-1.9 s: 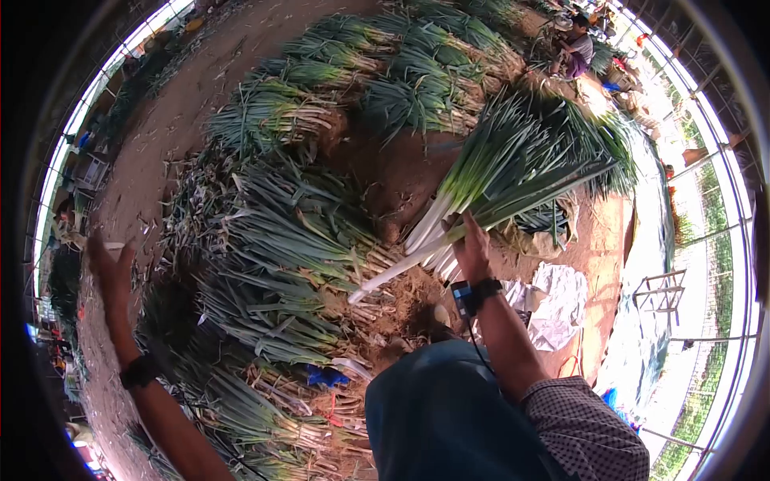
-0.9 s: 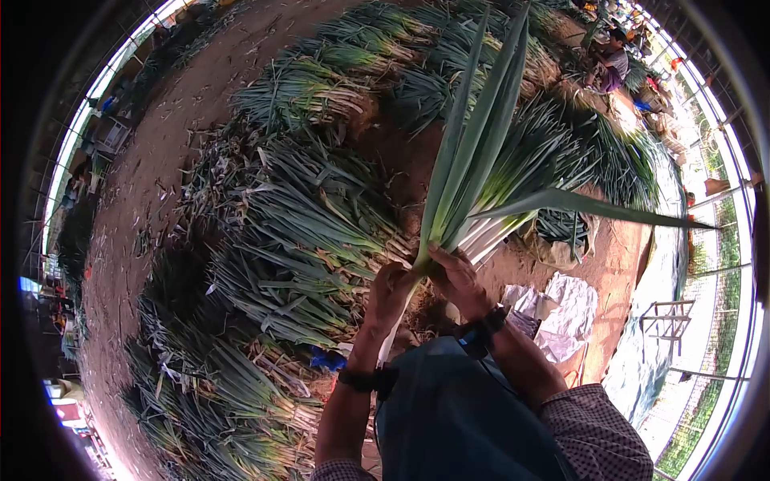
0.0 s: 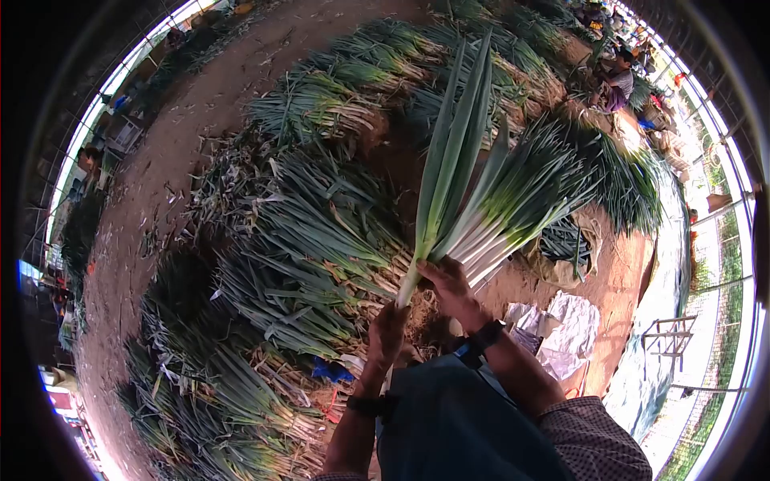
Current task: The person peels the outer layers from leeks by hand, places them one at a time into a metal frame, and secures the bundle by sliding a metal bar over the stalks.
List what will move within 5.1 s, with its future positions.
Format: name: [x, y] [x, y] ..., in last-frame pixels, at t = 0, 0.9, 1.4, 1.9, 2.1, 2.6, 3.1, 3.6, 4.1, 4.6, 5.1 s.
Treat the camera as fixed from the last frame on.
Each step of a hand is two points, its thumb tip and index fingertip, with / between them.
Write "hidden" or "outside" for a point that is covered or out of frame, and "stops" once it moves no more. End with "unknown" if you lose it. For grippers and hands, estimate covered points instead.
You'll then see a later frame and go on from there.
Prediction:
long leek with white stalk: [421, 250] [400, 235] [413, 247] [433, 263] [442, 265] [505, 250] [579, 254] [564, 225] [526, 199] [527, 190] [493, 230]
green outer leek leaf: [487, 180] hidden hidden hidden hidden [360, 281] [245, 236] hidden hidden hidden hidden
left hand: [405, 308]/[403, 312] [387, 314]/[405, 317] [399, 330]/[415, 345] [412, 327]/[416, 328] [404, 295]/[434, 312] [407, 286]/[417, 289] [219, 270]/[220, 272] [425, 327]/[421, 301] [417, 314]/[410, 306] [420, 318]/[415, 313] [413, 322]/[410, 323]
right hand: [423, 274]/[422, 264] [429, 245]/[421, 262] [422, 278]/[412, 275] [429, 261]/[429, 256] [435, 256]/[434, 250] [499, 229]/[496, 224] [584, 233]/[581, 231] [581, 208]/[564, 186] [509, 247]/[492, 249] [506, 247]/[493, 239] [468, 300]/[453, 315]

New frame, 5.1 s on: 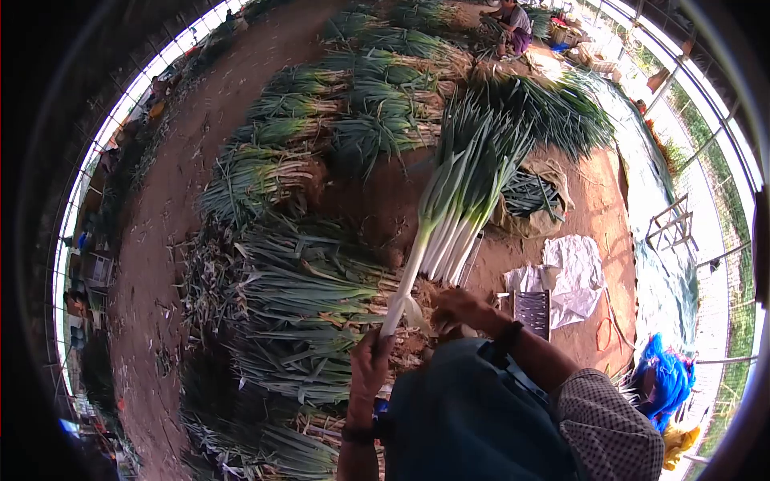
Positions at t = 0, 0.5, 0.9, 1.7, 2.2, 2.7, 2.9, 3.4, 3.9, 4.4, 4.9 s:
long leek with white stalk: [426, 228] [441, 236] [468, 238] [539, 233] [530, 220] [526, 220] [517, 218] [530, 213] [574, 206] [536, 196] [525, 197]
pale strip of leek skin: [413, 313] [422, 312] [386, 312] [109, 338] hidden hidden hidden hidden hidden hidden hidden
left hand: [392, 338]/[392, 339] [422, 329]/[431, 342] [369, 295]/[387, 296] [132, 332]/[109, 326] [390, 311]/[379, 294] [333, 326]/[324, 308] [397, 326]/[390, 305] [401, 335]/[399, 334] [262, 374]/[249, 370] [369, 312]/[359, 290] [411, 325]/[410, 317]
right hand: [437, 297]/[433, 315] [430, 225]/[433, 231] [454, 223]/[449, 230] [532, 219]/[526, 220] [529, 200]/[521, 209] [529, 199]/[520, 207] [519, 197]/[511, 205] [537, 193]/[530, 203] [578, 191]/[573, 188] [535, 186]/[529, 191] [524, 177]/[520, 187]

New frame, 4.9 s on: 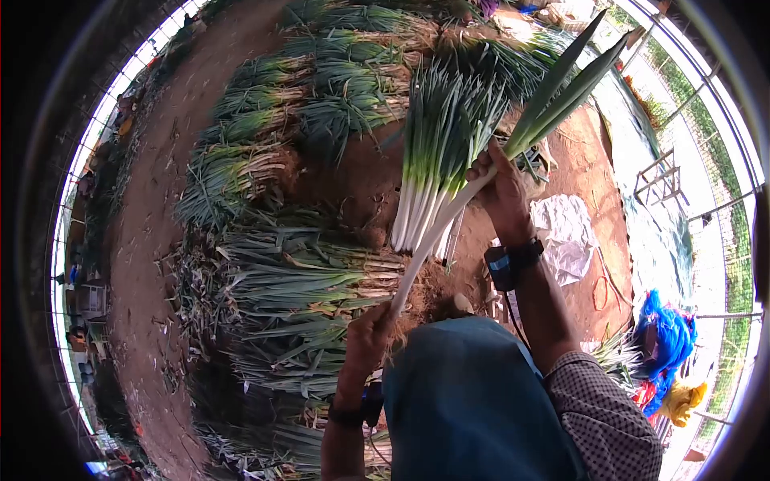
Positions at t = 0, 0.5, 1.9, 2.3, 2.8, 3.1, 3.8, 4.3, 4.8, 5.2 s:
long leek with white stalk: [499, 162] [502, 176] [499, 174] [503, 186] [516, 180] [522, 189] [522, 197] [533, 202] [551, 207] [541, 158]
pale strip of leek skin: hidden hidden hidden [393, 287] [416, 295] [428, 302] [159, 316] hidden hidden hidden
left hand: [392, 313]/[390, 303] [398, 303]/[399, 298] [404, 311]/[406, 314] [390, 314]/[392, 319] [405, 322]/[403, 316] [407, 329]/[408, 326] [237, 352]/[227, 339] [424, 349]/[423, 344] [444, 347]/[443, 345] [461, 302]/[463, 306]
right hand: [496, 141]/[492, 151] [498, 155]/[494, 171] [488, 159]/[480, 153] [503, 153]/[492, 155] [512, 147]/[497, 139] [516, 171]/[497, 154] [523, 171]/[509, 158] [526, 190]/[513, 176] [550, 193]/[534, 181] [540, 142]/[529, 135]

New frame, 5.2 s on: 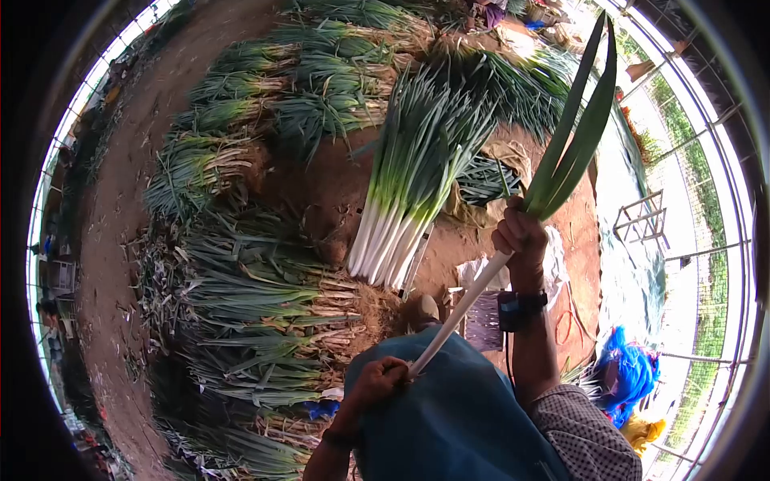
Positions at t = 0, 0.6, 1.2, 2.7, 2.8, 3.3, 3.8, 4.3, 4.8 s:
long leek with white stalk: [520, 228] [514, 176] [451, 160] [379, 149] [373, 141] [380, 133] [378, 149] [388, 173] [397, 166]
left hand: [404, 368]/[407, 370] [248, 351]/[231, 348] [307, 391]/[292, 389] [396, 235]/[388, 232] [393, 224]/[386, 221] [372, 205]/[368, 202] [389, 204]/[382, 201] [389, 204]/[380, 201] [392, 208]/[383, 209]
right hand: [523, 214]/[511, 202] [508, 160]/[510, 166] [442, 148]/[445, 156] [389, 150]/[373, 150] [382, 139]/[367, 139] [388, 128]/[375, 129] [385, 145]/[375, 148] [394, 167]/[384, 170] [405, 160]/[392, 162]

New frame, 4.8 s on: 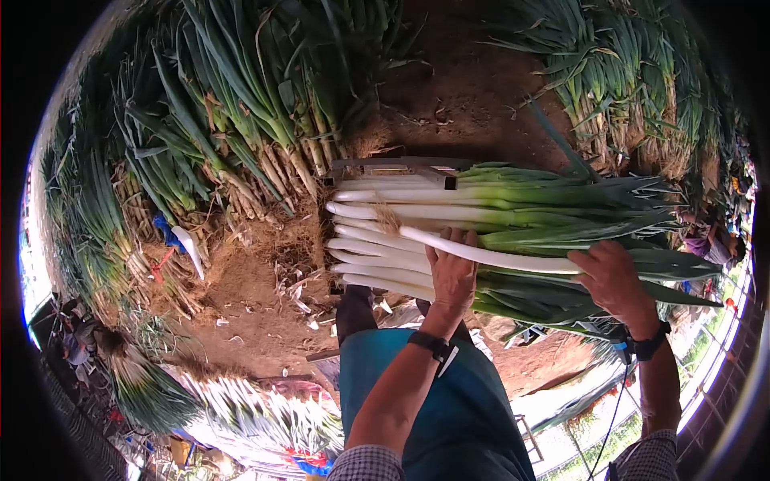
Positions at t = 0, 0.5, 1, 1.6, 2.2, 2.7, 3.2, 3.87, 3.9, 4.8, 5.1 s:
long leek with white stalk: [568, 266] [526, 239] [476, 232] [506, 240] [504, 245] [501, 239] [499, 250] [491, 245] [493, 244] [482, 243] [482, 243]
left hand: [477, 252]/[471, 232] [477, 252]/[471, 235] [478, 254]/[472, 239] [472, 255]/[468, 235] [482, 237]/[479, 223] [481, 246]/[477, 233] [480, 254]/[473, 238] [481, 231]/[470, 229] [481, 231]/[471, 229] [451, 209]/[438, 188] [448, 209]/[441, 194]
right hand: [581, 281]/[576, 259] [542, 248]/[534, 233] [488, 246]/[483, 226] [523, 248]/[531, 214] [521, 239]/[532, 207] [532, 218]/[536, 221] [505, 231]/[514, 216] [532, 205]/[534, 185] [533, 200]/[536, 178] [528, 206]/[536, 192] [569, 198]/[580, 198]

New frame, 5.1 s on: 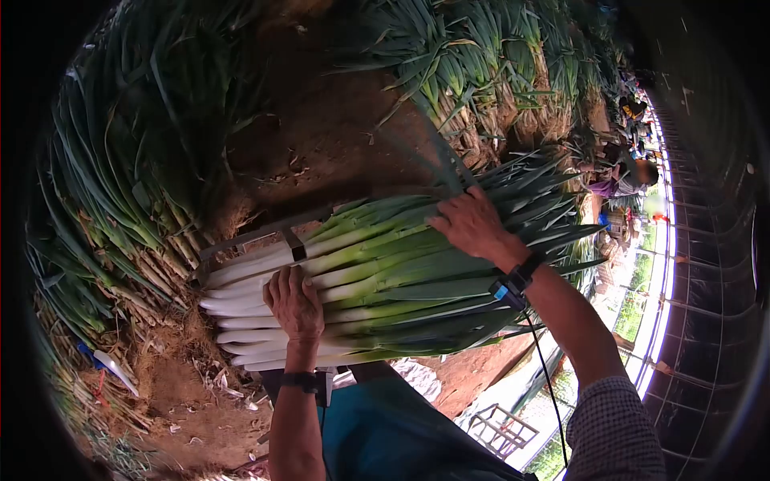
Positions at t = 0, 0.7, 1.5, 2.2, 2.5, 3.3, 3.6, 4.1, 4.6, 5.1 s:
left hand: [307, 278]/[296, 265] [303, 272]/[293, 260] [300, 266]/[281, 249] [222, 265]/[214, 250] [222, 266]/[215, 250] [246, 286]/[239, 274] [235, 262]/[229, 256] [230, 262]/[229, 259] [242, 254]/[234, 246] [236, 261]/[227, 248]
right hand: [431, 221]/[446, 214] [457, 214]/[463, 201] [338, 277]/[335, 237] [339, 289]/[340, 251] [342, 268]/[345, 242] [357, 262]/[359, 240] [354, 258]/[363, 246] [358, 286]/[357, 236] [359, 280]/[359, 232] [361, 278]/[364, 230]

